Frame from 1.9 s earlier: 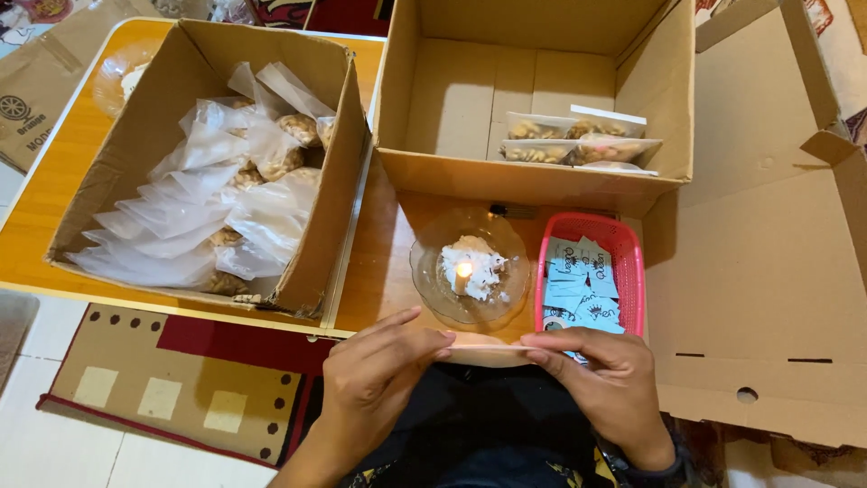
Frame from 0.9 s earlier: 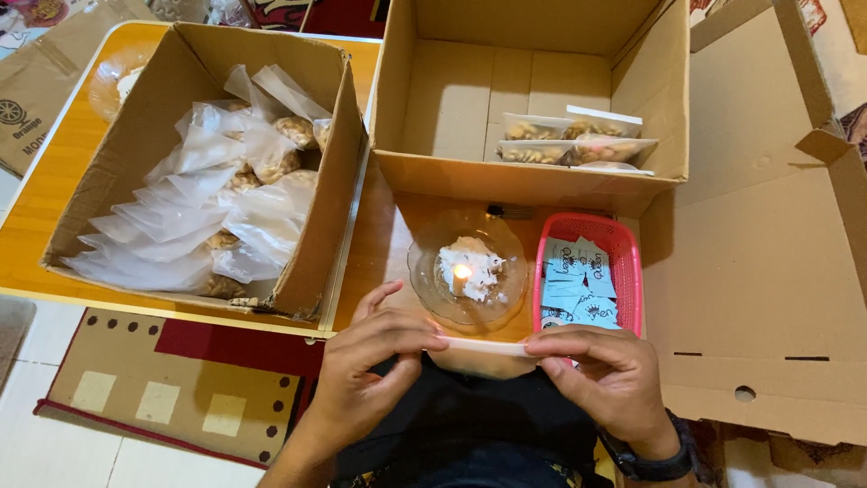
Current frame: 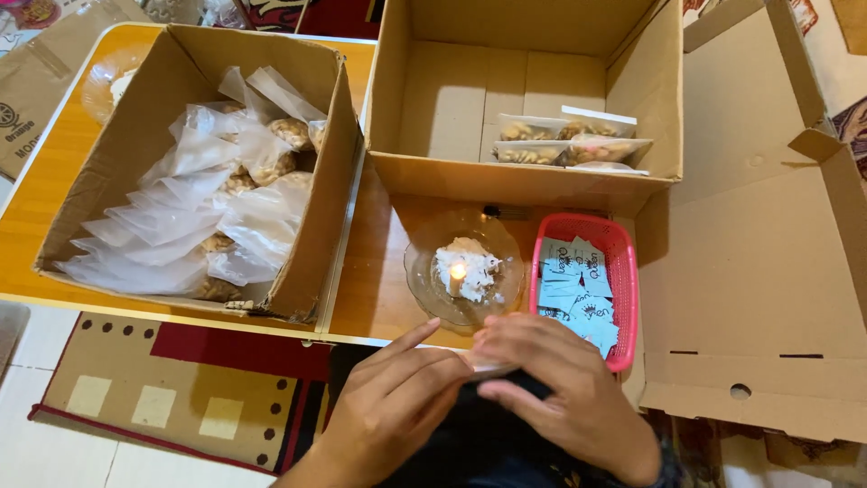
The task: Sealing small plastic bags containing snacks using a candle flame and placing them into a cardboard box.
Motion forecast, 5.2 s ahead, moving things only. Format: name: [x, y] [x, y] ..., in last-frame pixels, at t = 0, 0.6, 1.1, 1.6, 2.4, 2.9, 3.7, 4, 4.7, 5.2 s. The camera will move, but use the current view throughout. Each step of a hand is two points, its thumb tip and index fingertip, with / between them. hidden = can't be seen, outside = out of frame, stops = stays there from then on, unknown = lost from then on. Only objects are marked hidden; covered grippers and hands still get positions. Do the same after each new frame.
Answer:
small clear snack bag with blue label: [480, 365] [473, 359] [483, 353] [486, 359] [488, 349] [470, 363] [487, 358] [485, 363] [481, 340] [470, 353]
left hand: [461, 369]/[469, 366] [445, 352]/[457, 342] [437, 339]/[448, 325] [432, 341]/[448, 348] [455, 351]/[466, 345] [456, 365]/[462, 352] [440, 349]/[446, 340] [431, 344]/[444, 352] [459, 350]/[460, 347] [462, 369]/[471, 355]
right hand: [477, 392]/[477, 346] [507, 355]/[498, 339] [539, 339]/[532, 331] [546, 350]/[532, 349] [499, 375]/[487, 333] [493, 361]/[488, 346] [542, 353]/[541, 345] [541, 353]/[532, 349] [526, 344]/[518, 342] [475, 367]/[476, 357]

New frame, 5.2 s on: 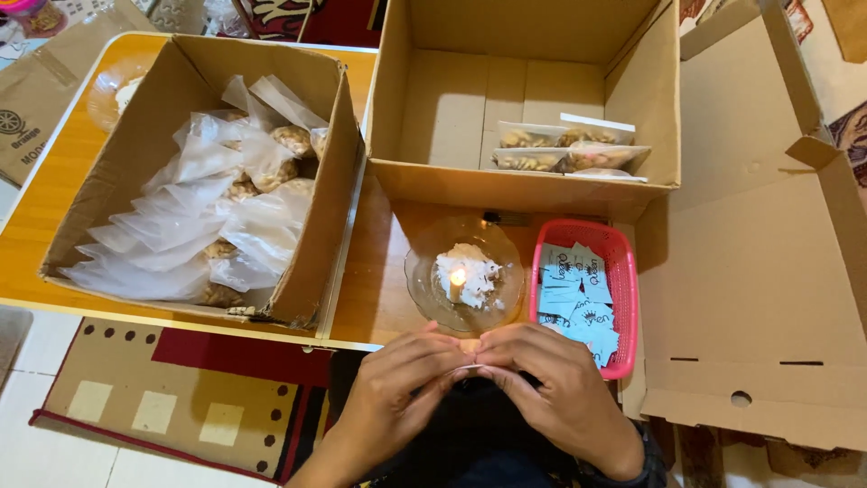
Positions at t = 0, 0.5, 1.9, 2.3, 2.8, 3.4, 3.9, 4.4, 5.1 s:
small clear snack bag with blue label: [470, 358] [478, 379] [486, 374] [481, 349] [478, 372] [484, 345] [493, 325] [502, 306] [495, 299]
left hand: [463, 375]/[472, 360] [446, 371]/[463, 354] [428, 359]/[452, 357] [443, 355]/[446, 354] [459, 368]/[462, 356] [451, 333]/[458, 329] [451, 321]/[453, 325] [458, 300]/[450, 320] [453, 291]/[445, 314]
right hand: [475, 372]/[476, 362] [508, 363]/[506, 353] [542, 365]/[524, 351] [527, 351]/[518, 339] [491, 361]/[486, 357] [514, 311]/[502, 311] [514, 286]/[511, 290] [518, 259]/[516, 265] [509, 249]/[506, 259]

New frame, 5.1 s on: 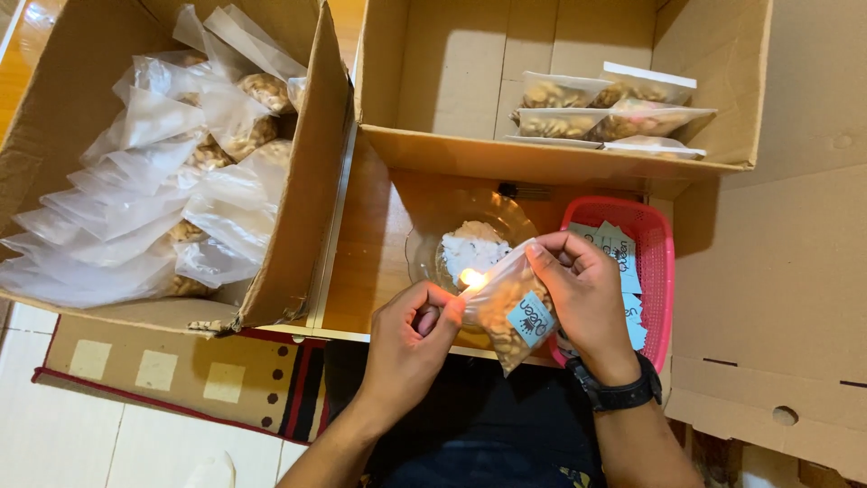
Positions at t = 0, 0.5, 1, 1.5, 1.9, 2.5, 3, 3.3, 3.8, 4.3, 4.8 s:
small clear snack bag with blue label: [512, 310] [502, 317] [491, 324] [482, 334] [476, 343] [474, 355] [469, 383] [481, 401] [483, 401] [480, 415] [462, 380]
left hand: [461, 301]/[451, 328] [449, 309]/[442, 333] [438, 321]/[434, 339] [429, 336]/[424, 355] [426, 348]/[421, 369] [423, 369]/[418, 389] [455, 371]/[458, 340] [468, 397]/[481, 383] [478, 411]/[493, 401] [470, 409]/[484, 405] [439, 346]/[463, 329]
right hand: [531, 248]/[527, 258] [517, 250]/[515, 264] [504, 259]/[503, 266] [493, 269]/[491, 273] [487, 276]/[482, 278] [472, 291]/[477, 292] [477, 333]/[477, 338] [494, 401]/[486, 368] [499, 404]/[486, 387] [488, 406]/[484, 394] [496, 360]/[488, 363]

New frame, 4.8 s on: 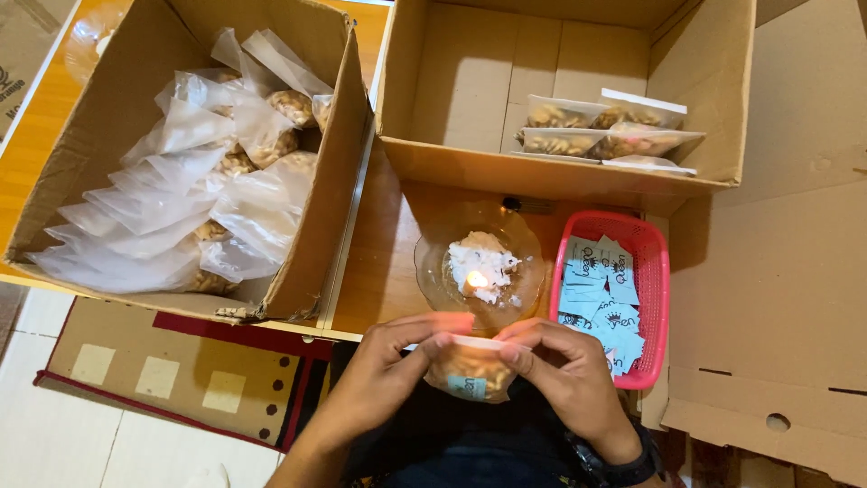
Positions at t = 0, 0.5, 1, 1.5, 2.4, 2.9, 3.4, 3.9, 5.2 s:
small clear snack bag with blue label: [470, 369] [452, 335] [457, 325] [464, 330] [481, 343] [486, 347] [471, 335] [456, 326] [490, 407]
left hand: [450, 334]/[472, 322] [441, 318]/[424, 271] [449, 308]/[438, 272] [458, 311]/[447, 273] [477, 324]/[469, 285] [483, 329]/[475, 288] [463, 317]/[453, 278] [447, 310]/[437, 273] [489, 404]/[493, 395]
right hand: [503, 352]/[495, 355] [494, 314]/[486, 322] [502, 307]/[495, 310] [510, 312]/[503, 313] [528, 328]/[521, 328] [534, 329]/[526, 331] [515, 315]/[509, 316] [502, 304]/[495, 305] [497, 408]/[496, 388]

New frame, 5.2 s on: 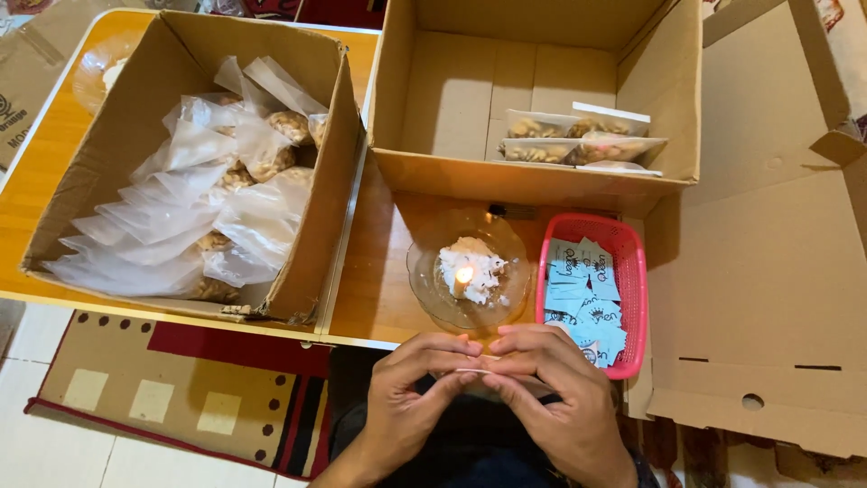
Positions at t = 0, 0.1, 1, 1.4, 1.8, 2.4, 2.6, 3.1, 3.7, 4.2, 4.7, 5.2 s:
small clear snack bag with blue label: [477, 377] [476, 376] [472, 370] [464, 369] [462, 366] [467, 360] [485, 361] [492, 328] [495, 305] [488, 303] [482, 308] [477, 316]
left hand: [476, 374]/[480, 366] [479, 375]/[482, 368] [464, 367]/[472, 353] [474, 369]/[457, 317] [468, 372]/[425, 315] [446, 353]/[417, 291] [450, 344]/[419, 282] [456, 317]/[457, 311] [449, 294]/[442, 311] [443, 297]/[436, 312] [437, 304]/[431, 318] [431, 312]/[424, 327]
right hand: [484, 378]/[482, 360] [484, 377]/[486, 364] [478, 379]/[474, 365] [474, 379]/[470, 374] [475, 379]/[473, 365] [508, 343]/[500, 349] [517, 319]/[520, 326] [518, 292]/[512, 301] [510, 259]/[508, 269] [501, 259]/[502, 268] [493, 261]/[495, 271] [488, 266]/[487, 274]

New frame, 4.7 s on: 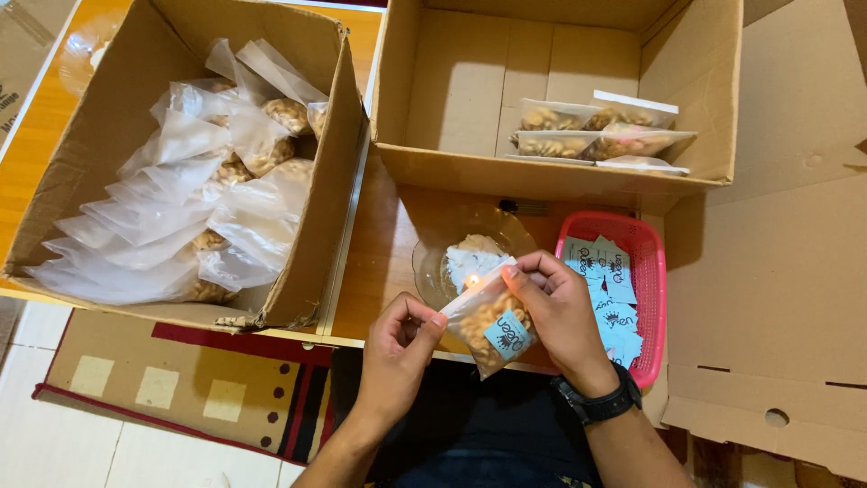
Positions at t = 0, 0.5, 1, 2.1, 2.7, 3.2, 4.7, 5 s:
small clear snack bag with blue label: [492, 321] [486, 330] [481, 338] [474, 357] [494, 390] [484, 397] [483, 384] [481, 379]
left hand: [443, 317]/[437, 331] [436, 325]/[429, 341] [431, 335]/[423, 352] [425, 362]/[415, 365] [465, 404]/[485, 379] [461, 400]/[475, 383] [465, 387]/[484, 361] [455, 355]/[471, 368]
right hand: [504, 270]/[506, 280] [499, 276]/[497, 284] [488, 281]/[488, 290] [472, 301]/[476, 316] [479, 407]/[458, 356] [493, 399]/[459, 357] [519, 360]/[503, 355] [547, 334]/[519, 320]

